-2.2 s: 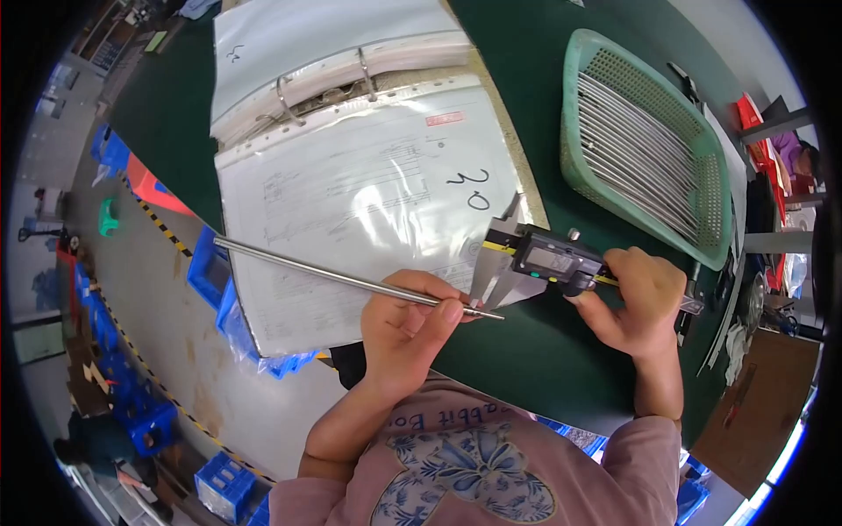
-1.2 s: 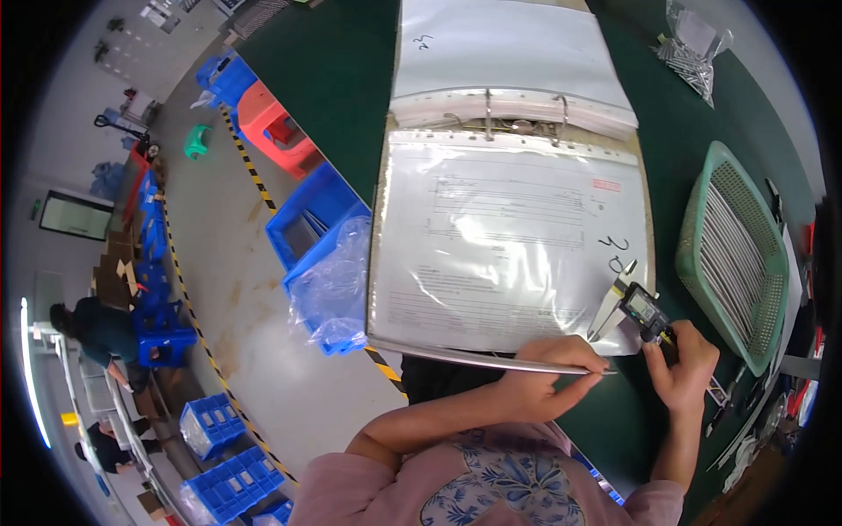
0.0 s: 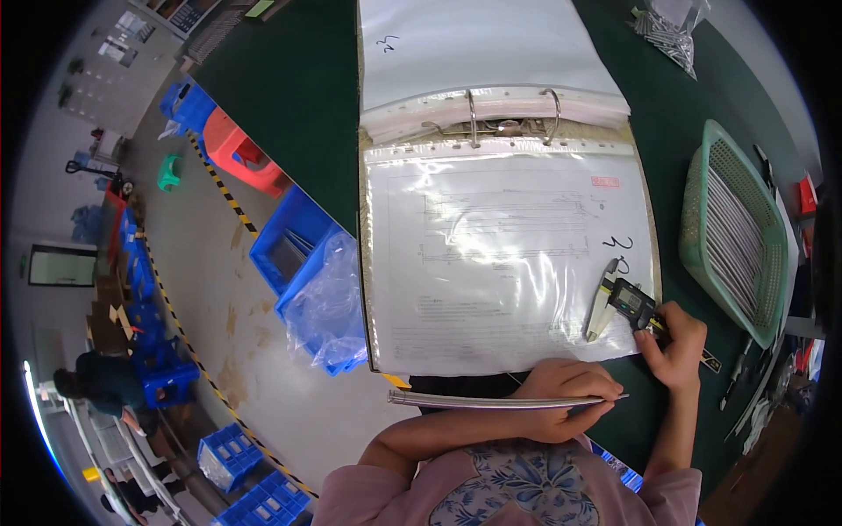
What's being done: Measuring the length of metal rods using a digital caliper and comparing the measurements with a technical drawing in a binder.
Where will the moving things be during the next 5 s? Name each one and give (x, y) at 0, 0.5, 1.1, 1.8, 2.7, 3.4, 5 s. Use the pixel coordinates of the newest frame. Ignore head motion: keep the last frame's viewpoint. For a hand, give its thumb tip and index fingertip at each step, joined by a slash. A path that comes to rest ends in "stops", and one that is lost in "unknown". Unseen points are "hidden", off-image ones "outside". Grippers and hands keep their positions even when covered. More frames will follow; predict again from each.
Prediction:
thin steel rod with stepped tip: (510, 404) (512, 409) (512, 410) (540, 339) (590, 207) stops
short digital caliper: (649, 317) (648, 319) (646, 318) (671, 321) (733, 377) stops
long digital caliper with black and yellow scale: hidden hidden hidden hidden (775, 295) (775, 279) (681, 297)
left hand: (604, 404)/(611, 395) (608, 406)/(613, 399) (606, 406)/(614, 399) (594, 389)/(608, 373) (522, 337)/(557, 330) (449, 181)/(462, 133) (567, 285)/(571, 235)
right hand: (638, 336)/(659, 325) (639, 337)/(659, 327) (637, 336)/(658, 326) (658, 342)/(676, 333) (770, 285)/(768, 287) (773, 243)/(774, 245) (700, 313)/(711, 289)

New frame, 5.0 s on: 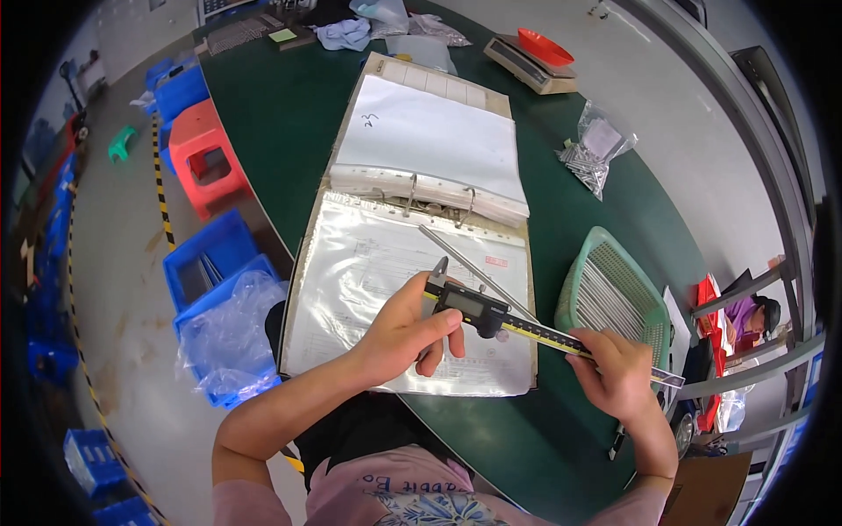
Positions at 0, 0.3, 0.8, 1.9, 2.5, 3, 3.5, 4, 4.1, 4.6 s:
thin steel rod with stepped tip: (480, 274) (480, 274) (480, 274) (479, 279) (462, 346) (465, 383) (477, 401) (415, 400) (411, 395) (373, 363)
long digital caliper with black and yellow scale: (553, 338) (582, 366) (599, 383) (660, 390) (676, 351) (594, 389) (568, 384) (513, 391) (511, 389) (486, 354)
left hand: (457, 318)/(464, 289) (495, 377)/(488, 321) (518, 396)/(511, 345) (421, 237)/(428, 235) (421, 359)/(432, 347) (403, 331)/(429, 352) (419, 341)/(437, 390) (312, 309)/(335, 338) (310, 301)/(334, 334) (310, 303)/(320, 278)
right hand: (573, 358)/(580, 336) (529, 385)/(565, 357) (554, 397)/(586, 377) (641, 391)/(663, 359) (648, 369)/(672, 351) (568, 400)/(596, 342) (536, 399)/(558, 356) (599, 434)/(622, 404) (592, 442)/(613, 412) (548, 429)/(558, 397)

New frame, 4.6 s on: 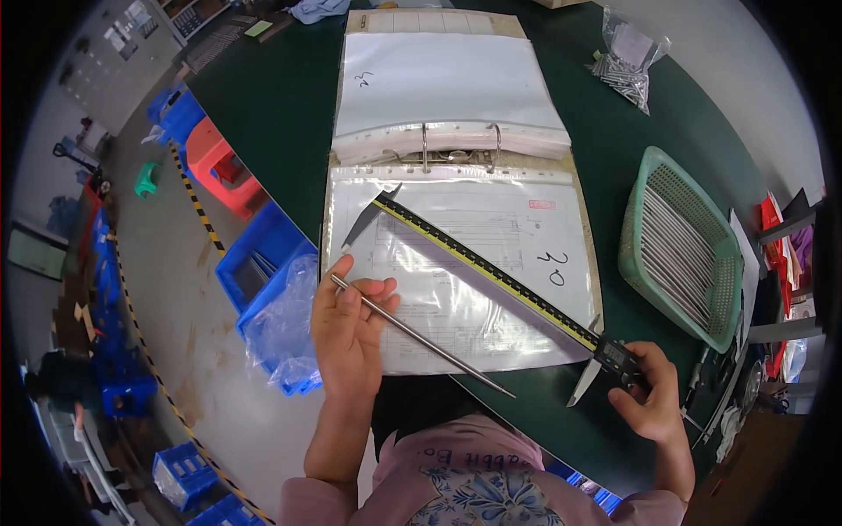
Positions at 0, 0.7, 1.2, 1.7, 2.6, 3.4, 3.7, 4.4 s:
thin steel rod with stepped tip: (421, 338) (436, 343) (434, 331) (446, 329) (407, 350) (396, 356) (386, 356) (416, 361)
long digital caliper with black and yellow scale: (546, 309) (563, 290) (545, 304) (541, 315) (515, 335) (521, 341) (518, 342) (514, 337)
left hand: (339, 292)/(347, 261) (358, 294)/(358, 272) (362, 285)/(361, 266) (357, 280)/(361, 265) (312, 288)/(322, 267) (309, 288)/(321, 268) (307, 291)/(302, 263) (326, 306)/(306, 272)
right hand: (615, 392)/(627, 354) (616, 388)/(628, 353) (612, 392)/(624, 356) (616, 393)/(618, 351) (588, 399)/(612, 379) (574, 400)/(618, 389) (572, 396)/(618, 389) (579, 401)/(613, 381)

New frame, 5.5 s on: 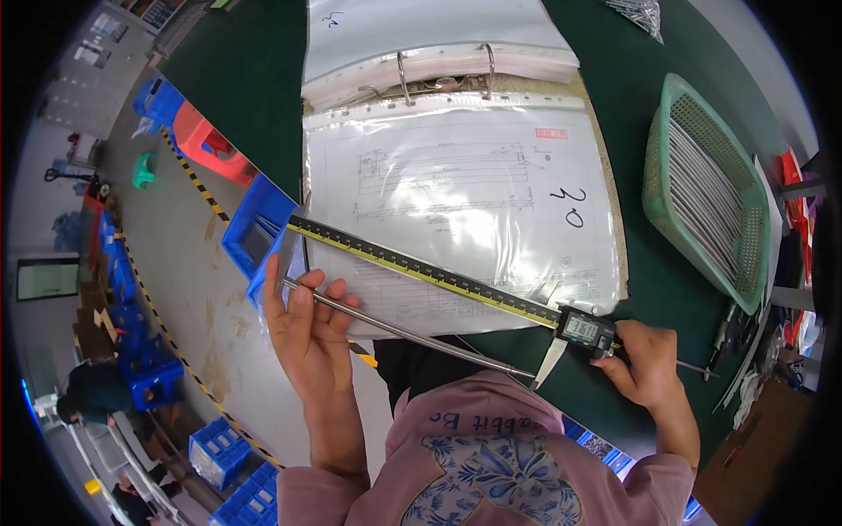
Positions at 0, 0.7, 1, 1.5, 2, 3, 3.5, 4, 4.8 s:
thin steel rod with stepped tip: (405, 335) (413, 274) (461, 251) (460, 243) stops
long digital caliper with black and yellow scale: (513, 304) (550, 267) (557, 251) (545, 258) (627, 333) (646, 326) (650, 317) (651, 316) (643, 316)
left hand: (291, 291)/(270, 257) (300, 261)/(303, 209) (298, 250)/(316, 228) (244, 176)/(323, 143) (350, 304)/(425, 242) (454, 289)/(572, 310) (460, 274)/(543, 297) (520, 302)/(541, 271) (556, 338)/(536, 277)
right hand: (588, 363)/(612, 336) (601, 331)/(624, 309) (616, 325)/(636, 304) (653, 338)/(679, 302) (639, 358)/(665, 309) (597, 355)/(659, 329) (604, 335)/(670, 327) (612, 323)/(665, 321) (606, 326)/(656, 323)

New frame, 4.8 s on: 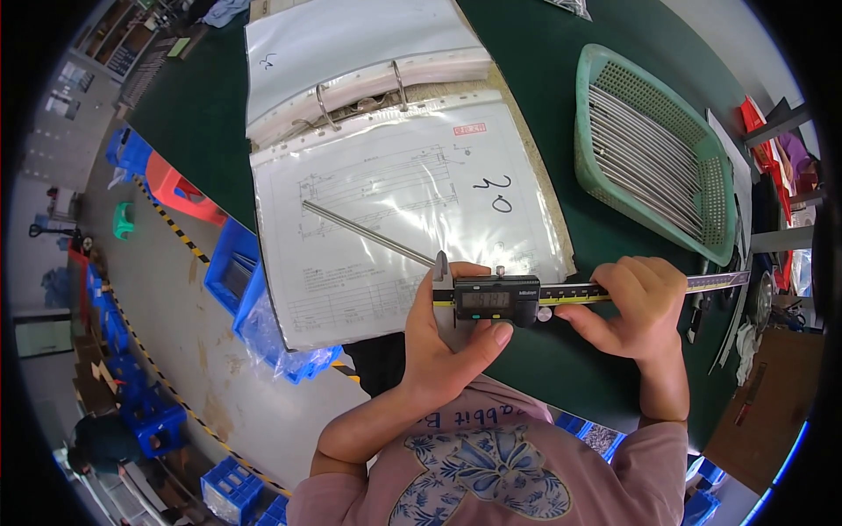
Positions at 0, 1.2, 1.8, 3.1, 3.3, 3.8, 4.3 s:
long digital caliper with black and yellow scale: (595, 291) (620, 297) (619, 268) (628, 289) (628, 294) (597, 324) (447, 325)
left hand: (505, 325)/(478, 270) (495, 328)/(512, 280) (178, 348)/(199, 313) (336, 333)/(361, 327) (464, 344)/(473, 334) (457, 353)/(470, 367) (208, 305)/(229, 325)
right hand: (559, 307)/(613, 296) (549, 328)/(601, 304) (597, 295)/(603, 238) (560, 317)/(603, 288) (560, 320)/(606, 301) (569, 340)/(592, 297) (614, 358)/(639, 319)

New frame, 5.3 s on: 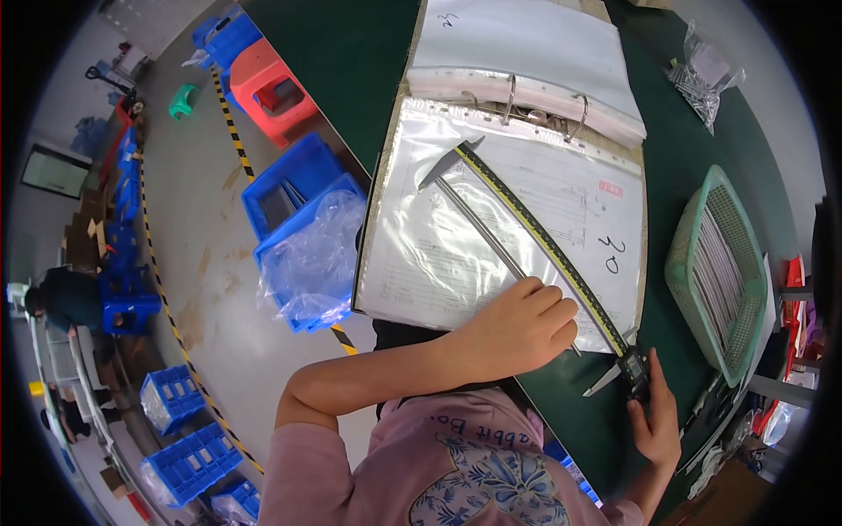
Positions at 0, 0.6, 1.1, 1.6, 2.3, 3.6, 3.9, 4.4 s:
thin steel rod with stepped tip: (513, 266) (503, 270) (484, 266) (504, 271) (489, 274) (491, 278) (484, 280) (459, 299)
long digital caliper with black and yellow scale: (583, 289) (581, 291) (574, 303) (583, 296) (572, 297) (573, 299) (571, 307) (553, 319)
left hand: (548, 338)/(549, 331) (538, 337)/(550, 329) (529, 330)/(546, 319) (539, 338)/(555, 329) (529, 333)/(546, 322) (533, 333)/(549, 327) (527, 336)/(543, 328) (507, 349)/(524, 339)
right hand: (634, 404)/(655, 350) (625, 404)/(650, 364) (610, 395)/(635, 375) (617, 390)/(641, 383) (618, 382)/(635, 378) (611, 384)/(633, 373) (604, 381)/(629, 380) (591, 386)/(621, 383)

